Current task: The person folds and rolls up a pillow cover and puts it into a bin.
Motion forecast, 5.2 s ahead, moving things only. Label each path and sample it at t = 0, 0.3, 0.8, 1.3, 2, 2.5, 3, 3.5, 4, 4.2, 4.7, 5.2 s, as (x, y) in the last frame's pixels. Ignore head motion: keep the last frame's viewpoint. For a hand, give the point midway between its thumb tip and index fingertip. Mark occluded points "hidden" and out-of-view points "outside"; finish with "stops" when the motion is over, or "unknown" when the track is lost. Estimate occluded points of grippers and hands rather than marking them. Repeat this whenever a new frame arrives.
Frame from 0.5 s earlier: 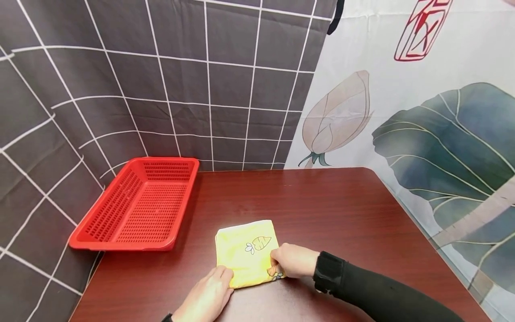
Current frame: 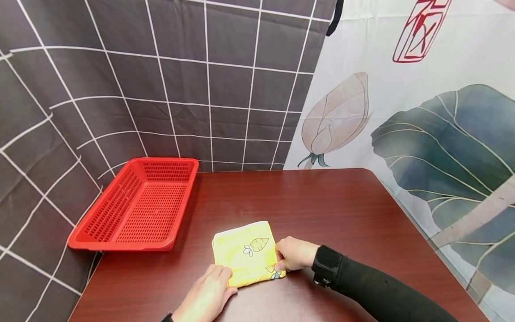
yellow pillow cover: (247, 254) (247, 254) (245, 253) (246, 254) (264, 267) (263, 267) stops
left hand: (235, 287) (232, 280) (228, 284) (227, 281) (243, 283) (244, 283) (244, 285) (243, 280) (239, 277) (238, 278) (238, 278) (243, 277)
right hand: (282, 269) (282, 267) (276, 274) (279, 271) (297, 290) (297, 285) (290, 286) (287, 292) (287, 290) (289, 289) (291, 282) (291, 279)

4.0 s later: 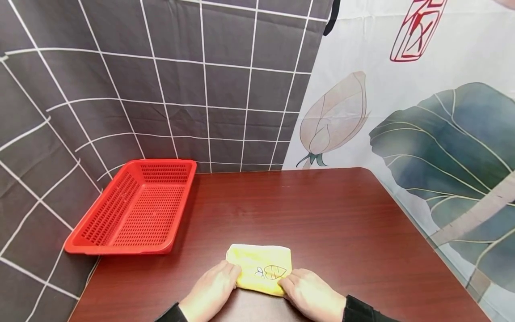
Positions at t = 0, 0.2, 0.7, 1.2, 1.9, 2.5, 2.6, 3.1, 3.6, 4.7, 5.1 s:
yellow pillow cover: (260, 269) (259, 268) (259, 267) (258, 267) (257, 266) (256, 264) (257, 263) stops
left hand: (238, 279) (237, 279) (237, 280) (242, 279) (241, 276) (239, 276) (239, 276) (240, 274) (240, 274) (237, 273) (239, 267)
right hand: (287, 291) (289, 290) (291, 283) (291, 280) (288, 285) (284, 275) (284, 274) (286, 263) (283, 262) (282, 269) (285, 266)

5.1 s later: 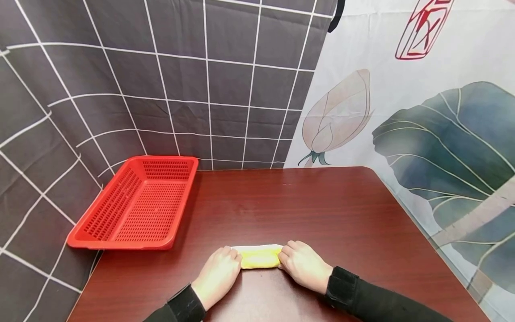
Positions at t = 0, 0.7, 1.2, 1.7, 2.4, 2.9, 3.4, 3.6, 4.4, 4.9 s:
yellow pillow cover: (257, 257) (257, 256) (257, 255) (253, 252) (256, 249) (256, 248) (256, 249) (255, 251) (229, 241) (172, 214)
left hand: (240, 264) (239, 263) (241, 264) (237, 254) (248, 256) (250, 247) (249, 253) (247, 252) (222, 249) (168, 219)
right hand: (285, 264) (286, 258) (282, 251) (277, 257) (278, 254) (277, 251) (276, 251) (274, 252) (285, 244) (287, 240)

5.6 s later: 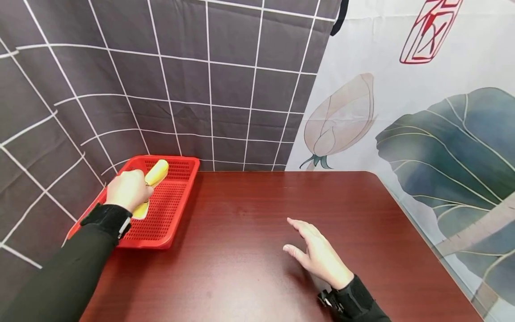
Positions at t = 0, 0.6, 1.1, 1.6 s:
yellow pillow cover: (150, 185) (167, 193) (176, 202) (171, 211)
left hand: (145, 190) (164, 198) (176, 209) (175, 208)

